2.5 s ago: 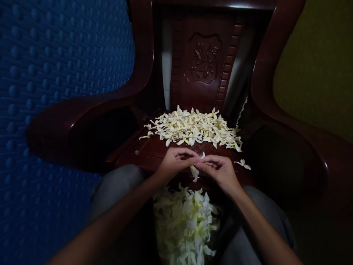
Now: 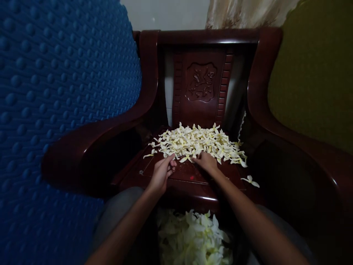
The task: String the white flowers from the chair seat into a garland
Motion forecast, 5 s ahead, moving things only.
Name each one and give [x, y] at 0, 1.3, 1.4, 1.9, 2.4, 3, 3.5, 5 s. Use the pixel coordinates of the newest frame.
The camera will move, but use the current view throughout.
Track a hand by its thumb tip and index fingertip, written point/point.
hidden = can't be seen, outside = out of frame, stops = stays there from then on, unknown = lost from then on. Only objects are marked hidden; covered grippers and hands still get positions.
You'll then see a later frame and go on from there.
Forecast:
small stack of white flowers: [188, 157] [188, 163] [188, 163] [189, 164] [190, 164] [188, 165] [190, 167] [190, 169]
left hand: [176, 154]/[172, 164] [185, 159]/[182, 147] [186, 159]/[182, 147] [187, 160]/[184, 149] [189, 163]/[186, 151] [186, 161]/[184, 150] [193, 166]/[191, 153] [192, 165]/[190, 158]
right hand: [194, 158]/[197, 160] [192, 172]/[191, 189] [192, 173]/[191, 189] [190, 175]/[190, 190] [188, 179]/[190, 190] [191, 173]/[190, 186] [189, 176]/[197, 184] [204, 161]/[203, 167]

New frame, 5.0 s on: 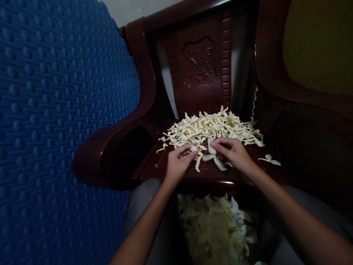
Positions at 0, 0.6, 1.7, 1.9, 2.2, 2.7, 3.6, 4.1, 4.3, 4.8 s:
small stack of white flowers: [198, 155] [203, 156] [193, 151] [197, 152] [195, 154] [198, 160] [203, 161] [205, 162] stops
white flower: hidden hidden [209, 160] [204, 152] hidden hidden hidden hidden hidden hidden
left hand: [198, 152]/[197, 145] [204, 157]/[201, 149] [193, 147]/[190, 142] [195, 148]/[191, 143] [194, 149]/[195, 144] [200, 154]/[200, 148] [206, 161]/[205, 152] [208, 161]/[207, 153] stops
right hand: [210, 146]/[211, 152] [203, 152]/[203, 155] [211, 153]/[212, 159] [205, 164]/[213, 172] [203, 154]/[205, 146] [202, 158]/[199, 162] [205, 148]/[206, 159] [204, 156]/[203, 156] [204, 156]/[204, 157] [204, 157]/[205, 160]

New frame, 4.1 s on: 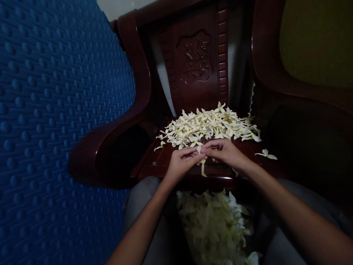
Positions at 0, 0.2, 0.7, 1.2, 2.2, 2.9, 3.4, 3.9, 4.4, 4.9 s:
small stack of white flowers: [202, 158] [201, 159] [201, 160] [195, 152] [189, 147] [200, 158] [200, 156] [201, 156] [202, 157] [193, 151]
white flower: hidden hidden hidden [204, 155] [216, 166] hidden hidden hidden hidden hidden
left hand: [205, 157]/[204, 149] [205, 157]/[204, 148] [205, 160]/[205, 151] [194, 146]/[191, 140] [188, 143]/[185, 138] [204, 156]/[202, 146] [202, 154]/[202, 146] [204, 154]/[204, 148] [203, 154]/[203, 148] [195, 147]/[192, 141]
right hand: [200, 153]/[200, 153] [200, 152]/[200, 153] [201, 154]/[202, 156] [207, 146]/[207, 150] [206, 154]/[208, 161] [200, 152]/[199, 153] [202, 148]/[200, 154] [200, 154]/[201, 152] [203, 147]/[204, 150] [198, 152]/[199, 162]

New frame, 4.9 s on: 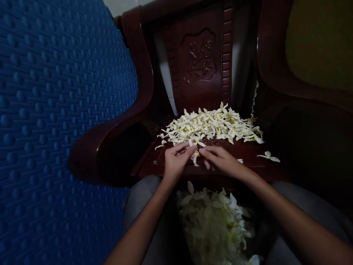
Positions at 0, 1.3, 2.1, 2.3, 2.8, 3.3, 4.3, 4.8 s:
small stack of white flowers: [195, 151] [203, 161] [203, 159] [203, 159] [203, 159] [193, 153] [203, 159] [202, 161]
left hand: [197, 147]/[194, 141] [206, 159]/[206, 148] [207, 159]/[208, 147] [207, 159]/[208, 148] [206, 158]/[206, 146] [194, 147]/[193, 141] [206, 156]/[204, 147] [195, 147]/[193, 142]
right hand: [200, 152]/[201, 162] [204, 151]/[203, 157] [208, 155]/[204, 156] [208, 155]/[203, 157] [209, 154]/[204, 155] [210, 156]/[207, 158] [204, 153]/[203, 153] [206, 151]/[206, 153]

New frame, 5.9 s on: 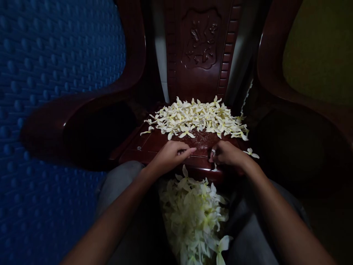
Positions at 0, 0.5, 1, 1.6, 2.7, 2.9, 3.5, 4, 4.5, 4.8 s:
small stack of white flowers: hidden hidden [171, 132] [185, 127] [205, 136] [205, 136] [200, 138] [201, 140] [205, 142] [203, 143]
left hand: [196, 150]/[191, 159] [189, 142]/[186, 147] [176, 126]/[173, 125] [184, 118]/[185, 122] [202, 132]/[201, 125] [203, 134]/[198, 124] [200, 131]/[196, 127] [206, 138]/[199, 132] [206, 139]/[206, 135] [207, 141]/[208, 137]
right hand: [210, 161]/[212, 160] [190, 169]/[200, 179] [189, 163]/[198, 172] [198, 142]/[201, 152] [203, 134]/[205, 145] [203, 134]/[204, 144] [202, 134]/[204, 145] [211, 126]/[206, 131] [207, 136]/[205, 133] [208, 138]/[207, 139]

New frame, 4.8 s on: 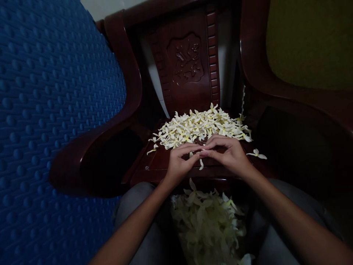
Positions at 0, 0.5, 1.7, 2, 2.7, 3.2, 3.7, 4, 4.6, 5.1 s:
small stack of white flowers: [200, 156] [197, 153] [194, 142] [194, 142] [187, 144] [193, 148] [200, 165] [199, 165] [196, 162] [192, 162]
left hand: [204, 153]/[205, 149] [199, 147]/[195, 144] [192, 146]/[196, 145] [196, 151]/[196, 145] [193, 144]/[190, 148] [191, 145]/[181, 130] [203, 169]/[205, 164] [202, 164]/[202, 162] [199, 159]/[196, 158] [195, 159]/[197, 154]
right hand: [202, 152]/[203, 153] [210, 138]/[205, 135] [202, 148]/[202, 144] [203, 147]/[202, 145] [196, 154]/[198, 155] [202, 152]/[203, 156] [205, 165]/[204, 167] [202, 162]/[202, 163] [197, 156]/[198, 155] [195, 168]/[197, 157]

